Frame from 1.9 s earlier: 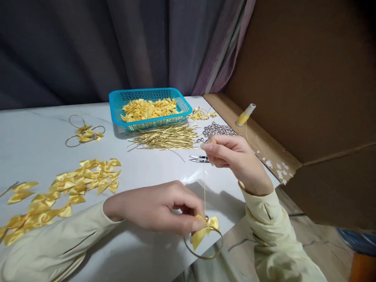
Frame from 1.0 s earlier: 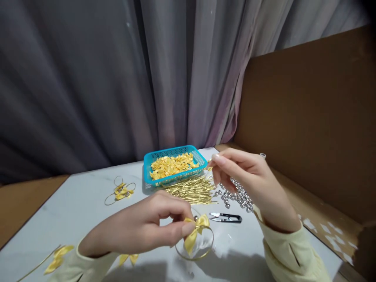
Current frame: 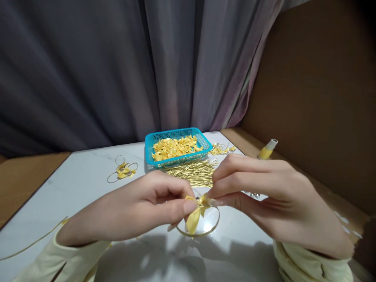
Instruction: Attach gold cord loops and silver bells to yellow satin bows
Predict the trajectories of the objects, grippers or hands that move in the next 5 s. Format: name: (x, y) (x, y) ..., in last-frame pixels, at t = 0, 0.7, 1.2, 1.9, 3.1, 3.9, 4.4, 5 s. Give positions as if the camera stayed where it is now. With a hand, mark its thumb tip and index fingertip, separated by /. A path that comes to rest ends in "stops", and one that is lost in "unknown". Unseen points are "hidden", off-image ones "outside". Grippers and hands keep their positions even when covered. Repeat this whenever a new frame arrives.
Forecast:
yellow satin bow with gold loop and bell: (197, 211) (200, 213) (198, 208) (197, 187) (200, 219) (196, 210) (193, 200) (186, 197)
needle with yellow thread: (208, 199) (226, 178) hidden (240, 206) (206, 200) (213, 176) (207, 160) (211, 163)
left hand: (199, 207)/(177, 228) (201, 209)/(179, 231) (199, 205)/(178, 224) (195, 185)/(183, 208) (201, 213)/(185, 237) (196, 204)/(176, 224) (192, 196)/(177, 215) (187, 196)/(170, 209)
right hand: (220, 194)/(214, 210) (224, 161)/(231, 140) unknown

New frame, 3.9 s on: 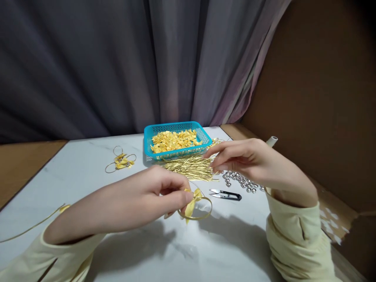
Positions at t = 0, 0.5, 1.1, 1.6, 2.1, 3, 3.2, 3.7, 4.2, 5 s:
yellow satin bow with gold loop and bell: (193, 201) (190, 191) (184, 188) (183, 191) (184, 195) (184, 198) (185, 199) (185, 208) (186, 209) (186, 220)
needle with yellow thread: (211, 168) (207, 152) (212, 154) (206, 170) (196, 188) (196, 190) (196, 190) (197, 198) (197, 198) (194, 204)
left hand: (193, 196)/(172, 213) (189, 187)/(174, 205) (185, 187)/(167, 199) (182, 190)/(163, 202) (184, 192)/(163, 204) (184, 194)/(161, 208) (182, 195)/(163, 209) (179, 205)/(169, 218) (178, 206)/(168, 217) (178, 216)/(169, 222)
right hand: (220, 167)/(217, 175) (209, 149)/(205, 139) (219, 166)/(214, 156) (208, 166)/(205, 168) (220, 179)/(206, 193) (212, 180)/(203, 193) (210, 181)/(207, 196) (220, 183)/(207, 198) (220, 184)/(207, 198) (199, 190)/(205, 203)

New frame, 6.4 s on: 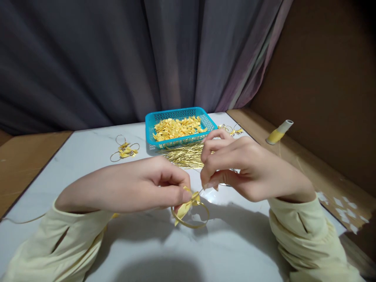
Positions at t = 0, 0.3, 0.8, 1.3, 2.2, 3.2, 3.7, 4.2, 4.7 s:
yellow satin bow with gold loop and bell: (189, 206) (188, 208) (191, 210) (191, 213) (189, 190) (189, 186) (189, 191) (191, 171) (192, 161)
needle with yellow thread: (201, 190) (200, 193) (196, 200) (197, 202) (198, 179) (193, 180) (195, 186) hidden hidden
left hand: (181, 199)/(168, 210) (181, 202)/(170, 212) (180, 203)/(181, 219) (183, 204)/(176, 220) (184, 186)/(173, 199) (187, 179)/(171, 190) (189, 183)/(172, 194) (186, 162)/(170, 179) (189, 154)/(176, 171)
right hand: (214, 172)/(214, 194) (206, 176)/(212, 195) (194, 195)/(204, 200) (204, 185)/(202, 209) (205, 172)/(202, 179) (208, 177)/(198, 187) (212, 183)/(200, 191) (202, 169)/(196, 173) (203, 157)/(201, 171)

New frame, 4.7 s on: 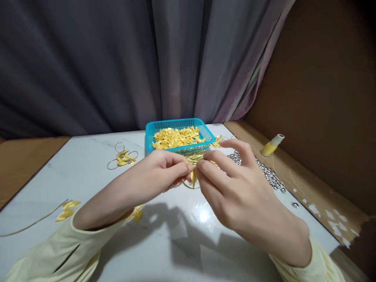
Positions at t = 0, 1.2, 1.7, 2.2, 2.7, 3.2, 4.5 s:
yellow satin bow with gold loop and bell: (193, 175) (189, 169) stops
left hand: (190, 168)/(178, 184) (187, 158)/(173, 180) (185, 155)/(171, 178) (183, 158)/(172, 179) (183, 161)/(173, 180) (180, 154)/(168, 179) (181, 159)/(171, 183)
right hand: (205, 173)/(202, 186) (200, 165)/(195, 168) (198, 161)/(191, 167) (198, 164)/(193, 163) (201, 164)/(197, 176) (201, 158)/(195, 163) (203, 163)/(196, 163)

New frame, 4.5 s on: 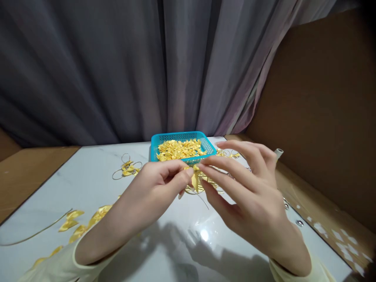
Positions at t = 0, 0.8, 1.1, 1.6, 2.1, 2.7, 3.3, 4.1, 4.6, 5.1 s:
yellow satin bow with gold loop and bell: (194, 179) (192, 177) (195, 179) (197, 180) (203, 182) (197, 176) (198, 177) (207, 182) (205, 176) (209, 193)
needle with yellow thread: (203, 201) (201, 200) (204, 202) (203, 192) (208, 189) (213, 194) (216, 194) (214, 194) (216, 195) (226, 178)
left hand: (189, 172)/(179, 193) (187, 171)/(178, 192) (190, 172)/(184, 194) (192, 179)/(193, 199) (190, 188)/(192, 212) (185, 179)/(187, 199) (188, 185)/(191, 203) (194, 192)/(197, 209) (193, 187)/(200, 206) (192, 195)/(194, 217)
right hand: (208, 176)/(202, 175) (214, 168)/(207, 168) (214, 182)/(209, 180) (208, 177)/(212, 181) (229, 186)/(214, 198) (242, 197)/(221, 206) (233, 184)/(233, 199) (237, 187)/(222, 207) (240, 190)/(225, 210) (231, 172)/(234, 186)

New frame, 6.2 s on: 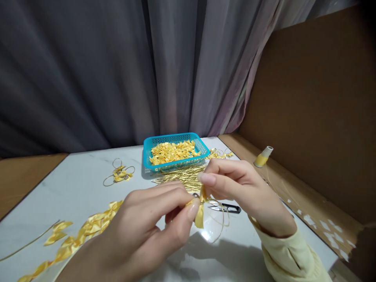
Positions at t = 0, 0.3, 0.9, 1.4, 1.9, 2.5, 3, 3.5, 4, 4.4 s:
yellow satin bow with gold loop and bell: (201, 207) (202, 209) (202, 209) (200, 211) (200, 214) (198, 213) (196, 207) (198, 197) stops
needle with yellow thread: (224, 211) (223, 214) (221, 223) (218, 223) (219, 226) (216, 223) (215, 213) (207, 209) (204, 208) (203, 207)
left hand: (186, 206)/(182, 231) (187, 206)/(181, 232) (190, 211)/(183, 232) (191, 203)/(178, 232) (193, 207)/(179, 235) (194, 203)/(180, 232) (191, 192)/(182, 222) (188, 194)/(184, 220) (186, 200)/(187, 216) (188, 196)/(185, 220)
right hand: (196, 187)/(216, 201) (192, 188)/(219, 200) (193, 189)/(213, 206) (201, 192)/(231, 209) (201, 203)/(235, 220) (198, 195)/(233, 212) (198, 192)/(220, 206) (199, 218)/(205, 222) (203, 213)/(222, 238) (208, 223)/(231, 243)

